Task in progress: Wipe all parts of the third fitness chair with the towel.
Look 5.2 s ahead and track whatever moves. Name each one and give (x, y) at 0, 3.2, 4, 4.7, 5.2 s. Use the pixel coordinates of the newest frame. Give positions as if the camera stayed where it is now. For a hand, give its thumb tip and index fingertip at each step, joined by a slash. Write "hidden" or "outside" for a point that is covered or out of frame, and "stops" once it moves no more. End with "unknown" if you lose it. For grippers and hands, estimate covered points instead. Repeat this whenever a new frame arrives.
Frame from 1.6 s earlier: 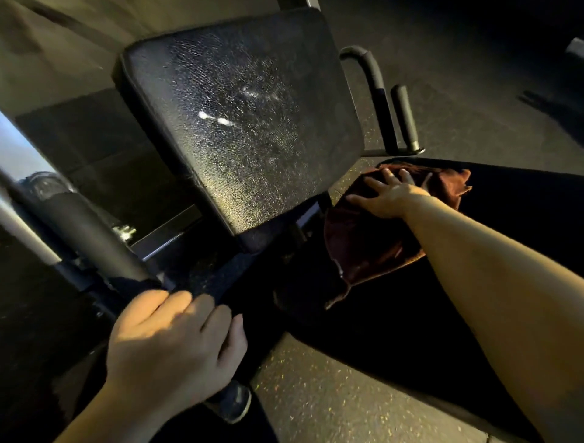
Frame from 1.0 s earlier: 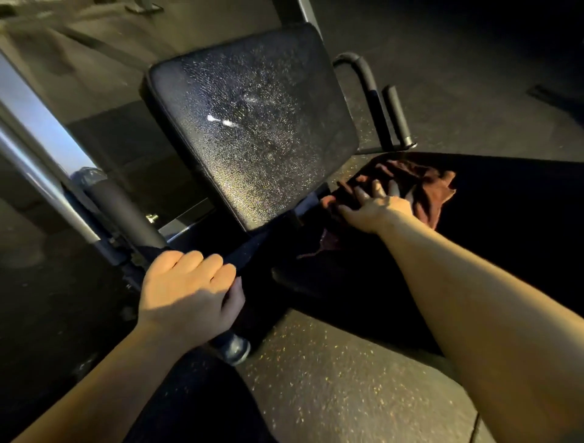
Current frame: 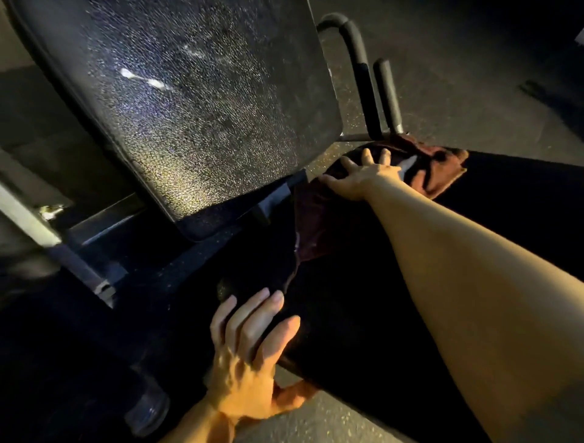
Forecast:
brown towel: (370, 196) (337, 260) (379, 202) (330, 295) (336, 280)
left hand: (311, 364)/(293, 301) (144, 360)/(192, 297) (177, 325)/(191, 266) (164, 328)/(181, 261) (183, 319)/(171, 252)
right hand: (317, 179)/(343, 156) (252, 290)/(281, 232) (336, 183)/(363, 155) (251, 310)/(273, 253) (294, 241)/(321, 201)

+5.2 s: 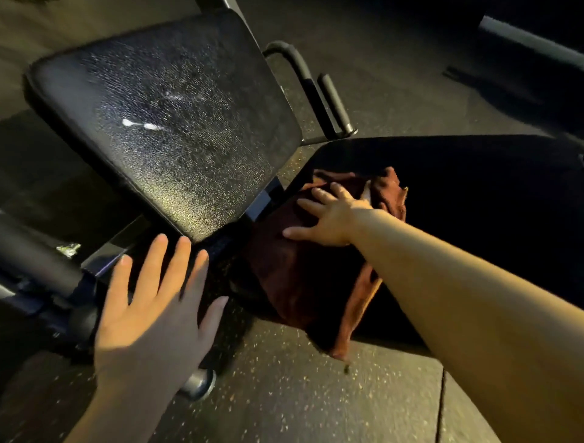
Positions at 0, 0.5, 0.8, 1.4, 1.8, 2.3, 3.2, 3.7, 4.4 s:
brown towel: (324, 256) (374, 199) (337, 211) (410, 243) (469, 206) (417, 190) (358, 265) (467, 302) outside
left hand: (214, 304)/(191, 257) (214, 295)/(202, 256) (212, 295)/(200, 258) (345, 296)/(346, 248) (424, 284)/(419, 241) (423, 287)/(408, 242) (200, 294)/(189, 271) (274, 296)/(265, 263) outside
right hand: (285, 231)/(299, 197) (339, 173)/(360, 151) (273, 221)/(295, 191) (387, 222)/(400, 183) (423, 175)/(437, 146) (378, 177)/(385, 154) (293, 285)/(298, 243) (435, 275)/(439, 224) outside

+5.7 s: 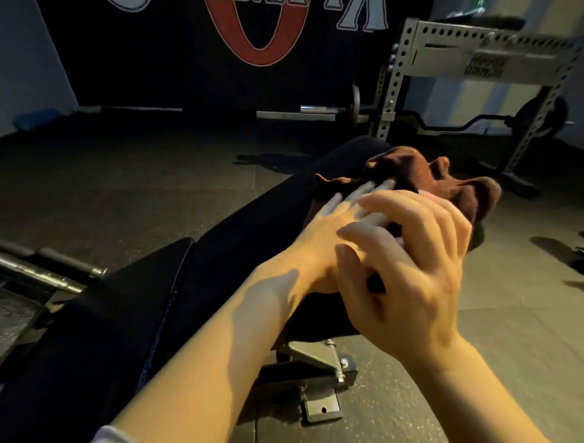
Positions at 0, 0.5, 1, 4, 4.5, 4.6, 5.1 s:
brown towel: hidden (335, 255) (232, 318) outside outside outside outside
right hand: (351, 230)/(345, 230) (250, 302)/(259, 262) (115, 377)/(132, 328) outside outside outside outside

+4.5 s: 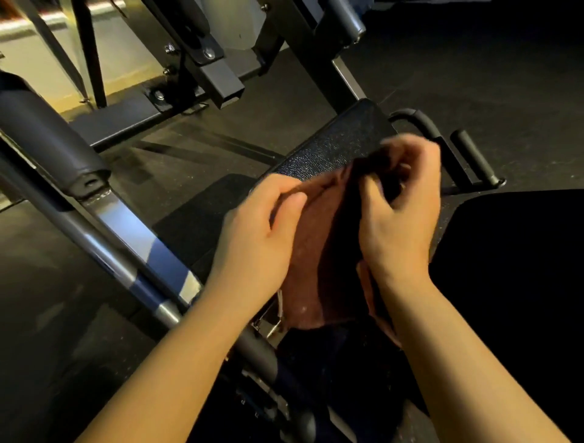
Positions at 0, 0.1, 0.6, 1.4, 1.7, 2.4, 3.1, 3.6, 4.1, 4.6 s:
brown towel: (330, 248) (307, 213) (311, 226) (296, 216) (293, 200) (302, 207) (336, 173) (302, 207) (324, 243) (313, 216)
left hand: (298, 192)/(313, 197) (259, 172)/(268, 170) (268, 268)/(264, 255) (255, 268)/(251, 251) (251, 267)/(239, 243) (251, 270)/(244, 248) (257, 268)/(250, 246) (249, 271)/(240, 249) (253, 272)/(248, 253) (259, 275)/(254, 254)
right hand: (366, 175)/(382, 144) (317, 134)/(339, 95) (285, 245)/(305, 210) (247, 232)/(255, 182) (253, 171)/(263, 164) (244, 218)/(264, 171) (314, 126)/(341, 111) (246, 226)/(265, 175) (292, 282)/(321, 224) (259, 232)/(282, 176)

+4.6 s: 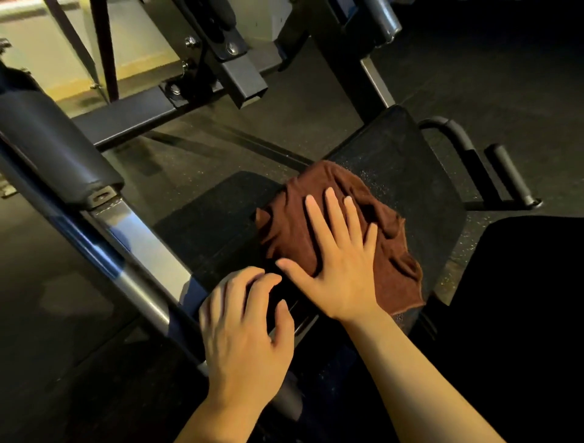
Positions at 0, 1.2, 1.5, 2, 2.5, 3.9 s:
brown towel: (342, 242) (349, 269) (364, 298) (367, 303) (334, 213) (338, 229)
left hand: (280, 305)/(275, 278) (280, 307)/(278, 284) (280, 307)/(278, 286) (282, 307)/(279, 288) (287, 205)/(280, 185) (281, 300)/(271, 280)
right hand: (282, 255)/(310, 195) (325, 328)/(320, 246) (356, 363)/(337, 272) (321, 307)/(315, 256) (298, 192)/(296, 177) (287, 270)/(270, 230)

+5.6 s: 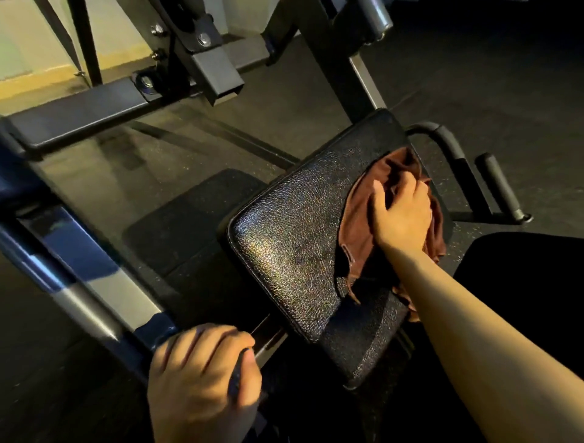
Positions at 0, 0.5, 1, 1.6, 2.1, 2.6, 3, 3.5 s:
brown towel: (391, 224) (389, 231) (323, 286) (374, 292) (336, 316) (336, 381) outside outside
left hand: (245, 347)/(246, 336) (243, 340)/(249, 336) (250, 351)/(251, 333) (245, 345)/(250, 339) (245, 387)/(245, 356) (332, 439)/(319, 382) unknown
right hand: (377, 183)/(400, 181) (375, 183)/(401, 167) (267, 291)/(288, 233) (343, 276)/(377, 249) (288, 306)/(289, 269) (375, 322)/(340, 330) outside outside

